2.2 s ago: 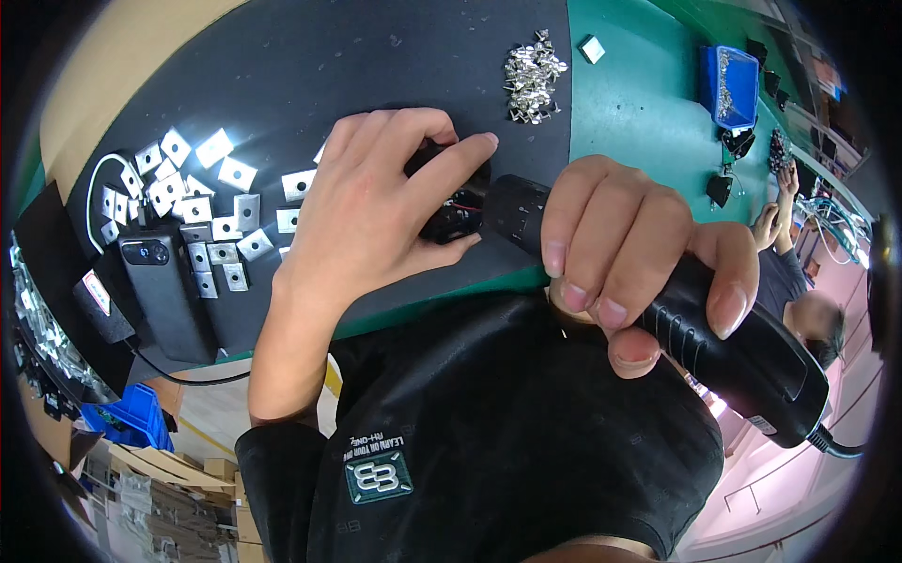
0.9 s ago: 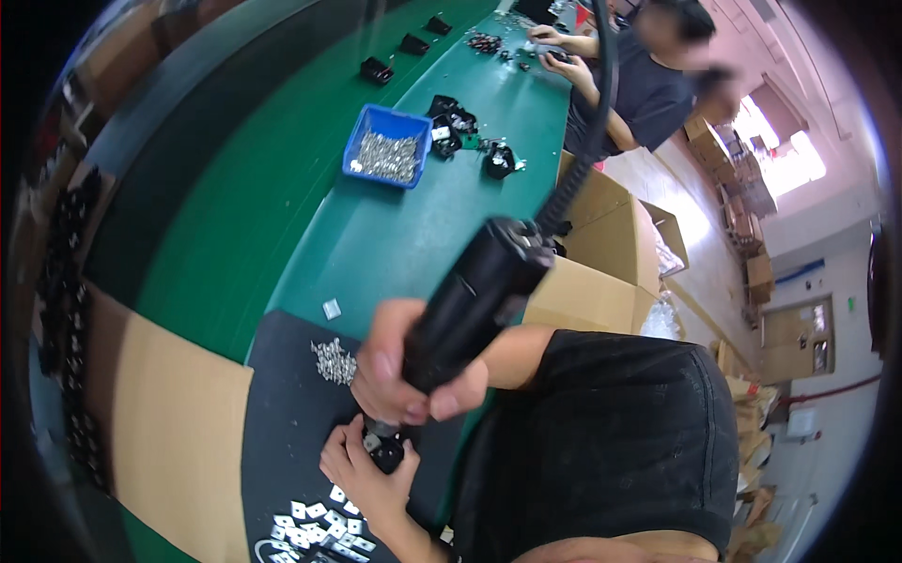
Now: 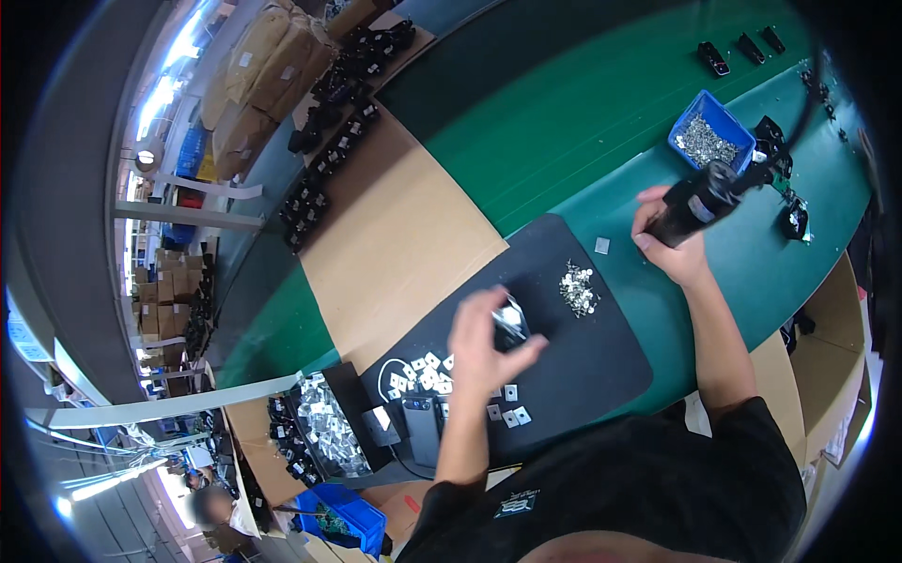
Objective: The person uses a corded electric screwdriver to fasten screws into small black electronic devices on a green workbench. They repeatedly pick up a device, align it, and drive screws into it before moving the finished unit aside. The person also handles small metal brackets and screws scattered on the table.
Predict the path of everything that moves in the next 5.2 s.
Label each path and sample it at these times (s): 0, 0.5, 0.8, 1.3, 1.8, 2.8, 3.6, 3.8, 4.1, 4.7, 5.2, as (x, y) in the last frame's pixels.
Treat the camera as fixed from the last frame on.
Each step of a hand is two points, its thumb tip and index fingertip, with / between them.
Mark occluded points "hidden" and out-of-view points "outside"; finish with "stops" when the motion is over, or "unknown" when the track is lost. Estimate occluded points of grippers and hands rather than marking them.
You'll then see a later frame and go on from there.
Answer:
black corded electric screwdriver: (689, 210) (628, 150) (605, 150) (586, 143) (582, 144) (582, 144) (591, 128) (588, 132) (572, 152) (678, 175) (652, 214)
small black electronic device: (509, 324) (291, 219) (297, 218) hidden hidden hidden hidden hidden hidden hidden hidden
square metal bracket: hidden hidden hidden hidden hidden (507, 368) (490, 358) (485, 358) (492, 367) (528, 374) (531, 376)
left hand: (531, 337)/(494, 292) (336, 188)/(313, 182) (336, 198)/(308, 188) (344, 199)/(318, 186) (423, 248)/(397, 214) (519, 398)/(507, 376) (475, 368)/(460, 358) (475, 356)/(459, 350) (478, 369)/(467, 366) (524, 368)/(517, 367) (531, 375)/(527, 369)
right hand: (632, 236)/(637, 195) (613, 214)/(621, 186) (604, 214)/(616, 202) (588, 209)/(602, 192) (589, 211)/(601, 194) (587, 211)/(603, 198) (569, 202)/(581, 165) (575, 195)/(586, 163) (578, 216)/(578, 177) (669, 205)/(648, 165) (605, 250)/(609, 186)

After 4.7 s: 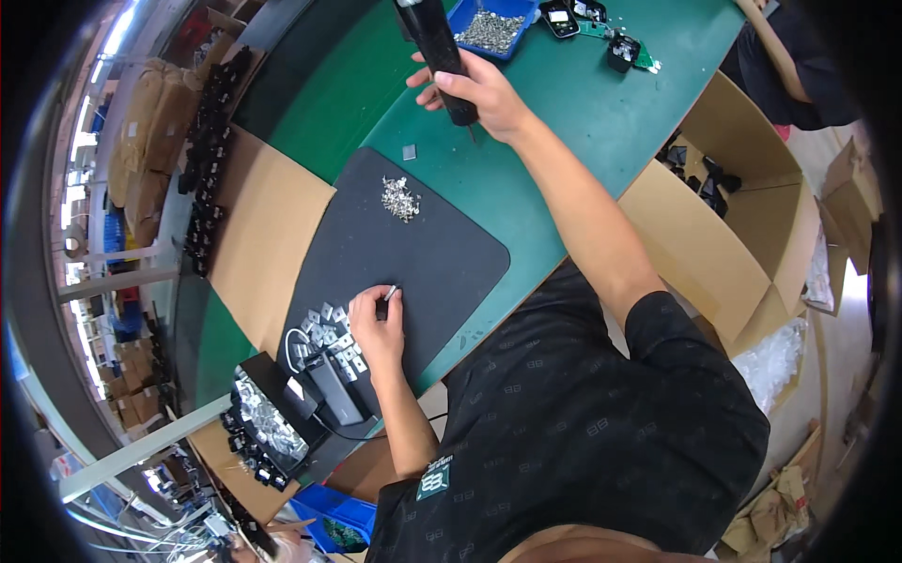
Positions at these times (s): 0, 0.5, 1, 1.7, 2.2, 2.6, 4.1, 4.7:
black corded electric screwdriver: (441, 53) (399, 90) (391, 90) (487, 73) (497, 70) (480, 82) (429, 150) (419, 187)
small black electronic device: outside outside outside outside outside outside (363, 274) (363, 274)
square metal bracket: (390, 293) (396, 293) (400, 294) (383, 83) hidden hidden (371, 275) (371, 275)
left hand: (396, 294)/(388, 294) (403, 296)/(395, 292) (404, 300)/(397, 293) (383, 95)/(372, 95) outside outside (450, 256)/(430, 242) (440, 281)/(427, 267)
right hand: (433, 80)/(417, 62) (371, 139)/(363, 90) (361, 133)/(361, 90) (447, 110)/(445, 68) (459, 114)/(449, 76) (454, 122)/(439, 85) (455, 169)/(410, 89) (449, 197)/(393, 115)

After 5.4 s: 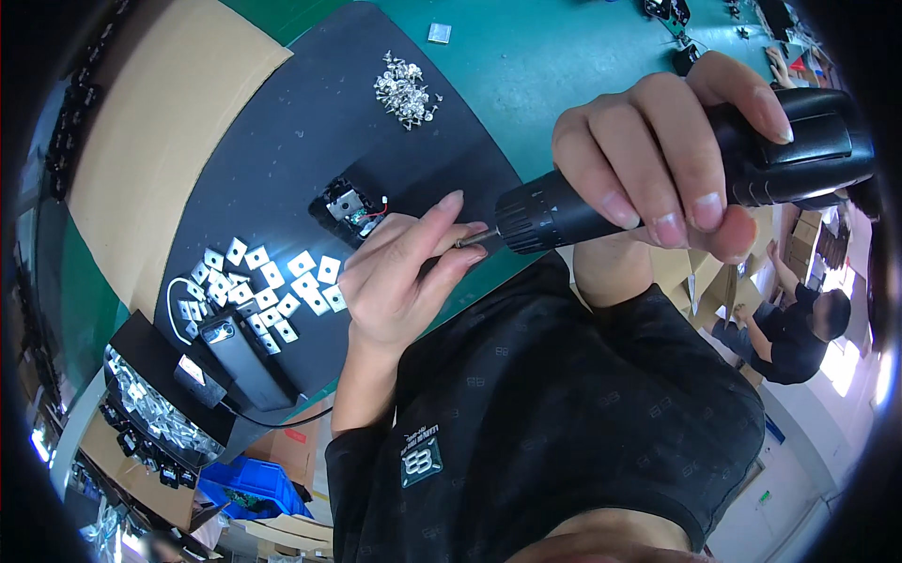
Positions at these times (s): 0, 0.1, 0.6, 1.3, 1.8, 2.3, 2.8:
black corded electric screwdriver: (676, 172) (674, 169) (588, 105) (487, 91) (488, 133) (677, 49) (651, 45)
small black electronic device: (350, 207) (350, 207) (363, 215) (368, 215) (365, 215) (343, 207) (145, 29)
square metal bracket: (345, 205) (345, 205) (357, 206) (366, 200) (360, 202) (340, 196) (141, 27)
left hand: (479, 252)/(458, 206) (479, 256)/(450, 200) (383, 248)/(341, 171) (391, 238)/(356, 165) (393, 236)/(355, 165) (362, 229)/(315, 156) (154, 42)/(126, 19)
right hand: (747, 262)/(798, 143) (742, 254)/(787, 124) (629, 170)/(622, 30) (439, 163)/(452, 30) (393, 230)/(426, 124) (639, 56)/outside (614, 35)/(632, 5)

